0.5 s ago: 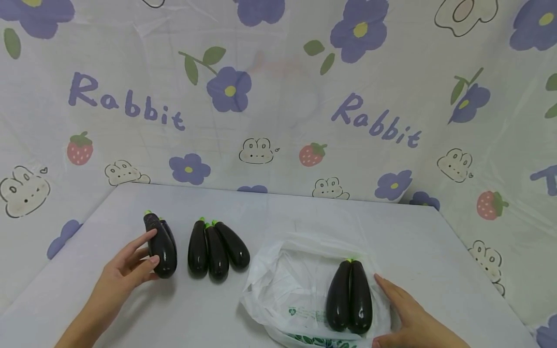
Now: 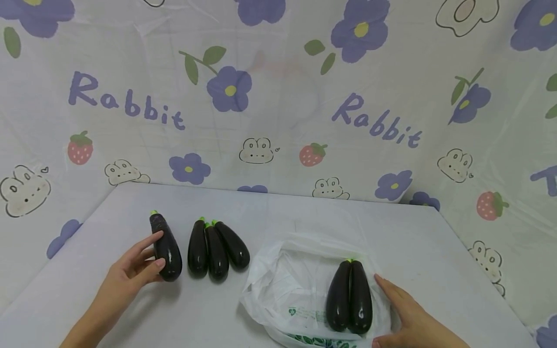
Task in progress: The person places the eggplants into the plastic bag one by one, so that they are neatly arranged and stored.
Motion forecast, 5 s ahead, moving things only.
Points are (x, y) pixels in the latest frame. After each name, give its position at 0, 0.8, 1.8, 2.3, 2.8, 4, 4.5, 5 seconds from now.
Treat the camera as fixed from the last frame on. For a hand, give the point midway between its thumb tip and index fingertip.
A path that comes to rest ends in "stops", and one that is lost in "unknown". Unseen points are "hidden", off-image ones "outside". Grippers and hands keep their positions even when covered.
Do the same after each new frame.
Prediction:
dark purple eggplant with green stem: (166, 248) (178, 254) (205, 261) (250, 267) (283, 277) (315, 293) stops
left hand: (179, 239) (190, 245) (216, 253) (257, 258) (290, 267) (321, 283) stops

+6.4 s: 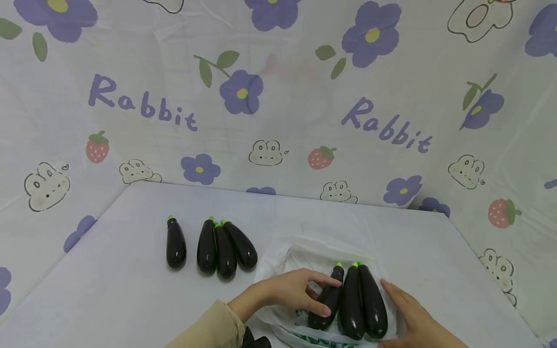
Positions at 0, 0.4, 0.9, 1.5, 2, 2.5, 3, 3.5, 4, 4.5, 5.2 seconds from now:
left hand: (334, 286) (335, 287) (335, 287) (336, 288) (338, 285) (319, 270) (274, 249) (219, 225) (184, 225) (181, 233) (186, 232)

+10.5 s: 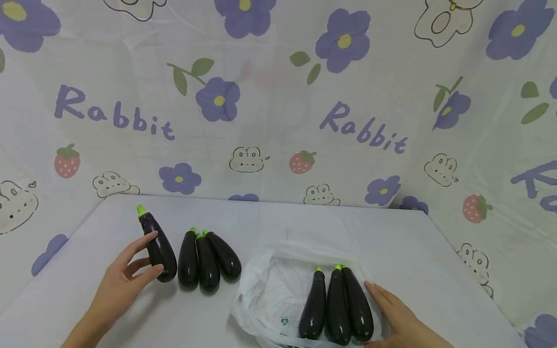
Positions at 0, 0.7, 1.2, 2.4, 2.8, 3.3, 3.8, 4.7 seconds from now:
dark purple eggplant with green stem: (159, 246) (171, 251) (175, 253) (190, 266) (195, 270) (199, 271) (205, 269) (250, 270)
left hand: (176, 241) (188, 246) (193, 249) (207, 260) (210, 264) (213, 266) (219, 263) (260, 265)

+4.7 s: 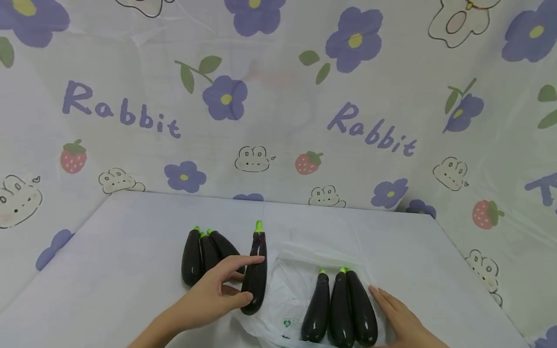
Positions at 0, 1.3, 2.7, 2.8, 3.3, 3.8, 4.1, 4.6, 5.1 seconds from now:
dark purple eggplant with green stem: (255, 272) (301, 303) stops
left hand: (265, 267) (307, 291) (307, 291) (307, 291) (308, 287) (302, 272) (286, 258) (231, 239) (190, 237)

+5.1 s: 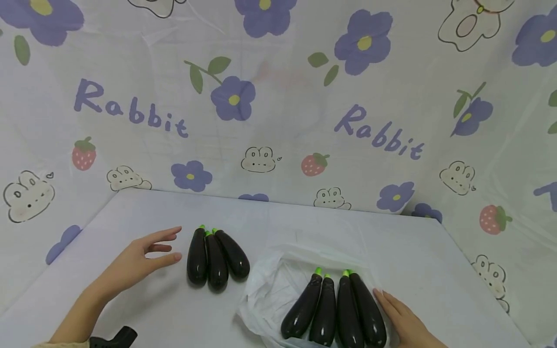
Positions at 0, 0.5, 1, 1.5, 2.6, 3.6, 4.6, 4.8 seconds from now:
left hand: (196, 236) (199, 239) (207, 237) (210, 239) stops

